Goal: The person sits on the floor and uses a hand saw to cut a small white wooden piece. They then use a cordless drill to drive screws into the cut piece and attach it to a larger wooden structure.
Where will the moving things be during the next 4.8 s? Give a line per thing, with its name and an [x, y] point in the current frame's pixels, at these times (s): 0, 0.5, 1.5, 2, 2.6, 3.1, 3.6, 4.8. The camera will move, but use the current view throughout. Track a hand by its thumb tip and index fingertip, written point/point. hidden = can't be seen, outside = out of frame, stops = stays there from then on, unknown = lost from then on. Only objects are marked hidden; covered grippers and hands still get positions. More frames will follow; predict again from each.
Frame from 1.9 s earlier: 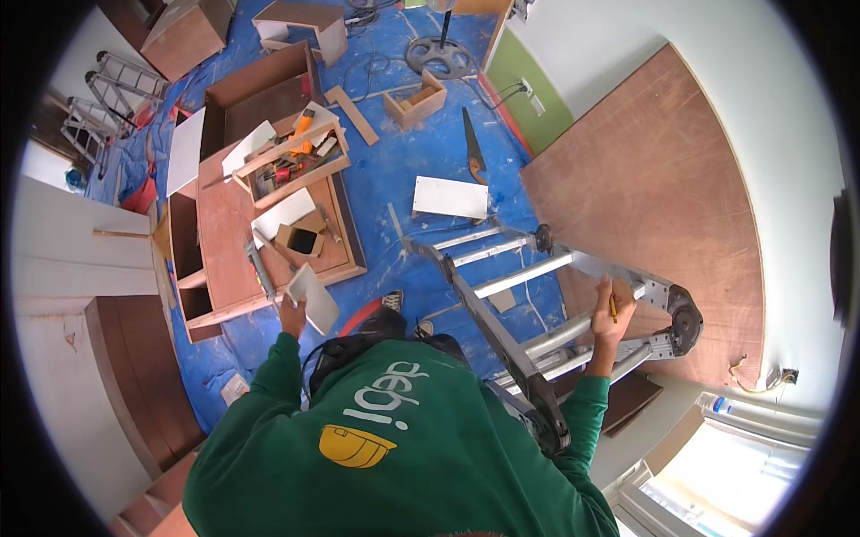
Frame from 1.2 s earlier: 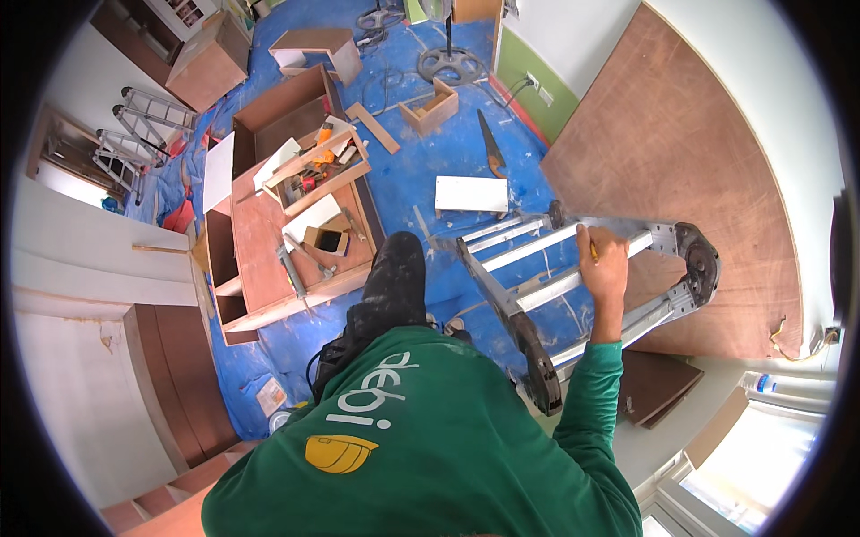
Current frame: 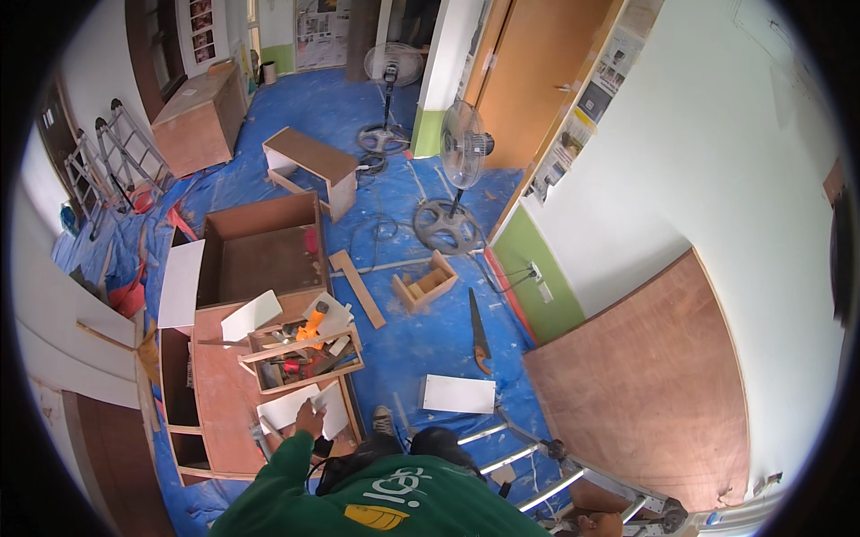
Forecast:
small white wooden board: [331, 409] [348, 406] [405, 327] [416, 319] [417, 304] [413, 278] [438, 318] [446, 319]
hand saw with wooden handle: [478, 333] [478, 333] [478, 333] [478, 333] [478, 333] [478, 333] [479, 329] [499, 295]
yellow pencil: hidden hidden hidden [529, 204] [452, 256] [497, 257] hidden [541, 337]
left hand: [321, 411]/[311, 399] [342, 409]/[329, 401] [399, 333]/[384, 326] [409, 321]/[400, 322] [409, 299]/[405, 298] [403, 271]/[400, 268] [426, 314]/[419, 305] [419, 302]/[422, 305]
right hand: [580, 521]/[586, 523] [560, 440]/[558, 444] [519, 347]/[515, 353] [549, 203]/[511, 201] [453, 253]/[445, 256] [494, 244]/[484, 240] [489, 349]/[494, 349] [533, 326]/[528, 328]

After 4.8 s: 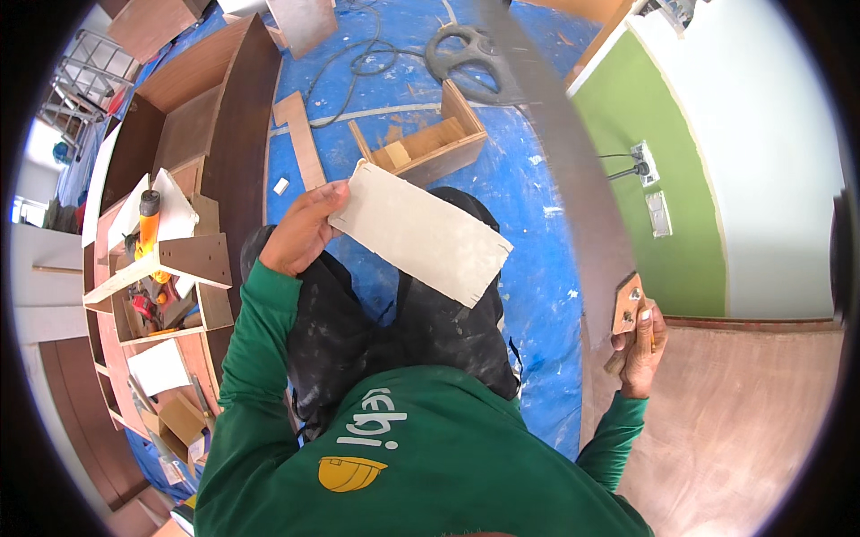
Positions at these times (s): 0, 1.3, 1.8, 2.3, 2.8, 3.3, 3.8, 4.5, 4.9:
small white wooden board: [419, 232] [404, 225] stops
hand saw with wooden handle: [580, 195] [429, 252] [425, 251] [426, 249] [426, 249] [422, 252] [426, 253] stops
yellow pencil: [653, 341] [529, 305] [521, 303] [520, 304] [520, 304] [519, 304] [519, 295] [518, 296] [567, 274]
left hand: [336, 180]/[363, 186] [354, 202]/[368, 182] [356, 202]/[365, 180] [357, 203]/[363, 180] [359, 203]/[363, 180] [377, 194]/[372, 177] unknown
right hand: [645, 306]/[627, 301] [501, 305]/[508, 288] [498, 297]/[497, 279] [497, 297]/[494, 281] [497, 297]/[496, 291] [497, 297]/[495, 283] [495, 288]/[492, 273] [498, 299]/[492, 274] [531, 229]/[523, 209]

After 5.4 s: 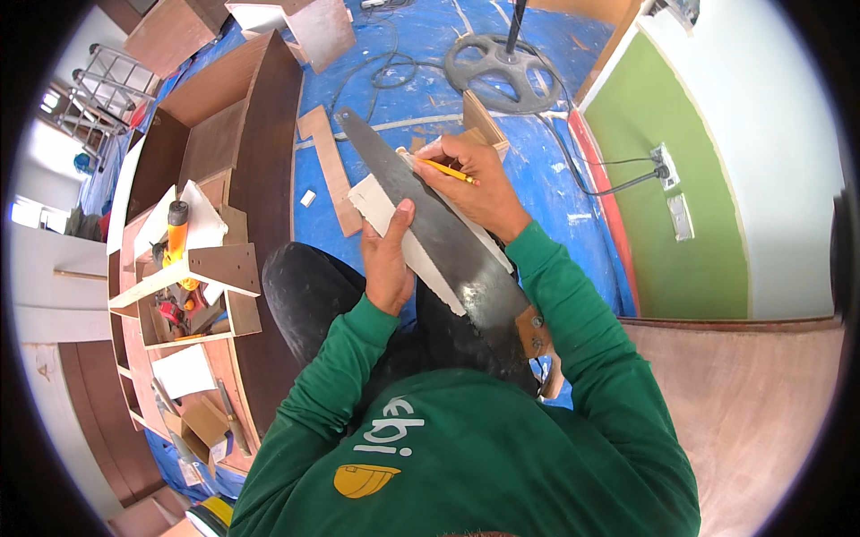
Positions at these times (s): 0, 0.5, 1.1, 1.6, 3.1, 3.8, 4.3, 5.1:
small white wooden board: [429, 228] [431, 228] [427, 227] [428, 229] [425, 327] [438, 233] [429, 248] [443, 258]
hand saw with wooden handle: [454, 248] [454, 244] [457, 258] [459, 261] [605, 239] [530, 212] [455, 264] [452, 278]
yellow pencil: [446, 170] [436, 168] [477, 207] [572, 299] [621, 320] [606, 323] [558, 329] [545, 346]
left hand: [407, 203]/[395, 186] [410, 205]/[400, 187] [406, 202]/[392, 184] [401, 202]/[391, 185] [399, 325]/[389, 309] [434, 248]/[424, 222] [366, 222]/[387, 210] [388, 228]/[379, 205]
right hand: [420, 173]/[420, 166] [413, 169]/[414, 162] [454, 210]/[458, 205] [544, 297]/[543, 289] [612, 288]/[599, 308] [592, 296]/[580, 309] [538, 311]/[545, 317] [525, 332]/[535, 333]

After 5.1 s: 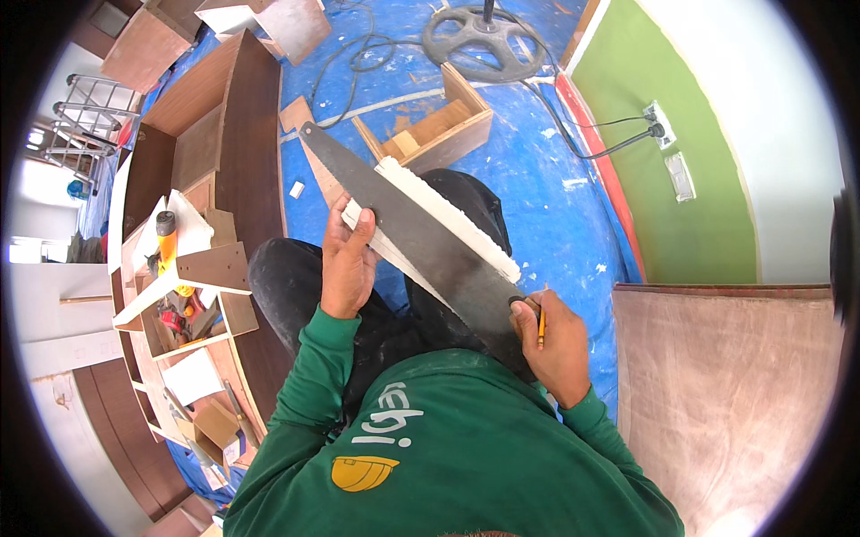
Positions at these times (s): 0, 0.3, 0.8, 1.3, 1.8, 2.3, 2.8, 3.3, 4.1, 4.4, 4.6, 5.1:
small white wooden board: [427, 235] [430, 238] [430, 235] [430, 235] [429, 237] [427, 235] [437, 231] [432, 223] [428, 212] [429, 211] [429, 211] [423, 219]
hand saw with wooden handle: [437, 255] [440, 257] [424, 272] [430, 262] [441, 247] [489, 211] [535, 179] [545, 174] [540, 182] [549, 181] [553, 183] [452, 244]
yellow pencil: [542, 321] [543, 321] [536, 330] [543, 325] [549, 321] [571, 309] [597, 298] [600, 293] [596, 295] [599, 295] [601, 300] [549, 328]
left hand: [366, 210]/[357, 188] [366, 212]/[356, 187] [291, 221]/[354, 186] [303, 217]/[354, 192] [314, 210]/[365, 185] [367, 217]/[359, 180] [377, 211]/[360, 173] [368, 192]/[357, 161] [366, 173]/[358, 146] [364, 174]/[356, 148] [364, 175]/[355, 149] [357, 172]/[356, 153]
right hand: [519, 307]/[530, 307] [519, 310]/[533, 306] [510, 319]/[526, 317] [517, 314]/[530, 311] [526, 307]/[535, 310] [550, 287]/[547, 299] [582, 269]/[574, 284] [587, 265]/[577, 284] [582, 268]/[573, 281] [586, 266]/[575, 284] [588, 272]/[578, 286] [528, 309]/[531, 313]

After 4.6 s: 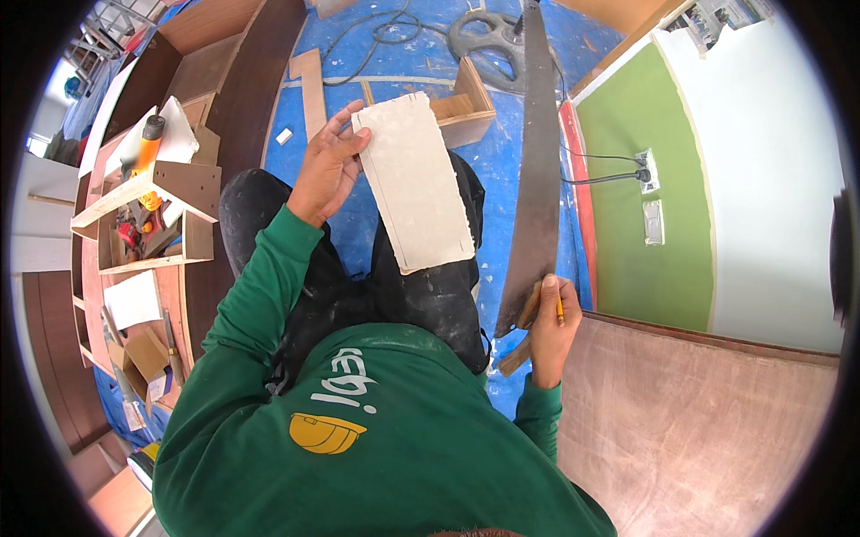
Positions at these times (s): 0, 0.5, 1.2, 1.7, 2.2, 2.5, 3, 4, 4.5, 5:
small white wooden board: [415, 183] [409, 187] [409, 187] [410, 186] [408, 185] [409, 184] [406, 187] [400, 191] [400, 189] [410, 190]
hand saw with wooden handle: [539, 188] [429, 219] [429, 218] [427, 217] [431, 212] [429, 212] [428, 213] [423, 228] [423, 226] [431, 230]
yellow pencil: [559, 306] [503, 322] [505, 321] [505, 317] [505, 320] [504, 319] [500, 319] [489, 322] [489, 322] [473, 175]
left hand: [367, 129]/[363, 105] [362, 124]/[363, 108] [375, 130]/[367, 112] [374, 131]/[367, 111] [384, 128]/[372, 111] [385, 128]/[371, 109] [386, 128]/[383, 119] [368, 126]/[377, 126] [369, 127]/[376, 125] [382, 130]/[388, 122]
right hand: [552, 277]/[539, 289] [487, 299]/[489, 304] [487, 297]/[496, 301] [488, 295]/[494, 300] [489, 297]/[495, 304] [488, 297]/[493, 303] [484, 296]/[490, 302] [471, 302]/[482, 308] [472, 302]/[480, 308] [459, 172]/[464, 158]

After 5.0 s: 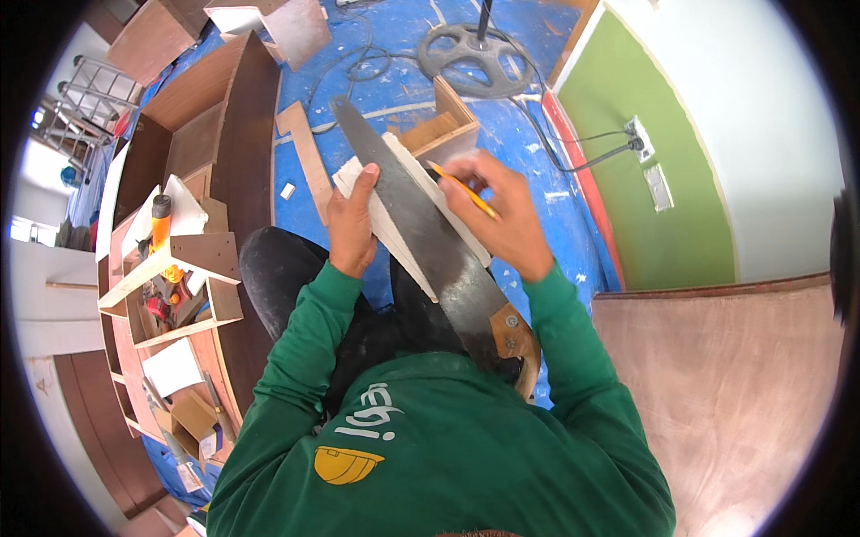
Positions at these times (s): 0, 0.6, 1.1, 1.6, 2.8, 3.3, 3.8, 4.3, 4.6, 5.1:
small white wooden board: [413, 217] [413, 217] [408, 215] [394, 198] [353, 151] [400, 166] [348, 108] [240, 248] [248, 247] [336, 160]
hand saw with wooden handle: [441, 251] [433, 239] [434, 241] [520, 191] [430, 107] [442, 121] [418, 97] [419, 92] [420, 88] [422, 80]
yellow pencil: [464, 191] [418, 160] [540, 302] [597, 317] [477, 134] [502, 148] hidden hidden hidden [489, 118]
left hand: [372, 168]/[377, 159] [372, 167]/[377, 157] [367, 168]/[372, 162] [326, 143]/[354, 135] [331, 111]/[342, 115] [378, 134]/[379, 130] [341, 121]/[327, 101] [219, 257]/[204, 248] [235, 255]/[218, 243] [320, 168]/[314, 153]
right hand: [449, 191]/[452, 177] [398, 157]/[401, 152] [516, 291]/[520, 288] [580, 284]/[561, 282] [449, 130]/[463, 127] [476, 152]/[487, 138] [450, 125]/[452, 109] [291, 136]/[288, 114] [293, 145]/[298, 138] [473, 151]/[478, 130]

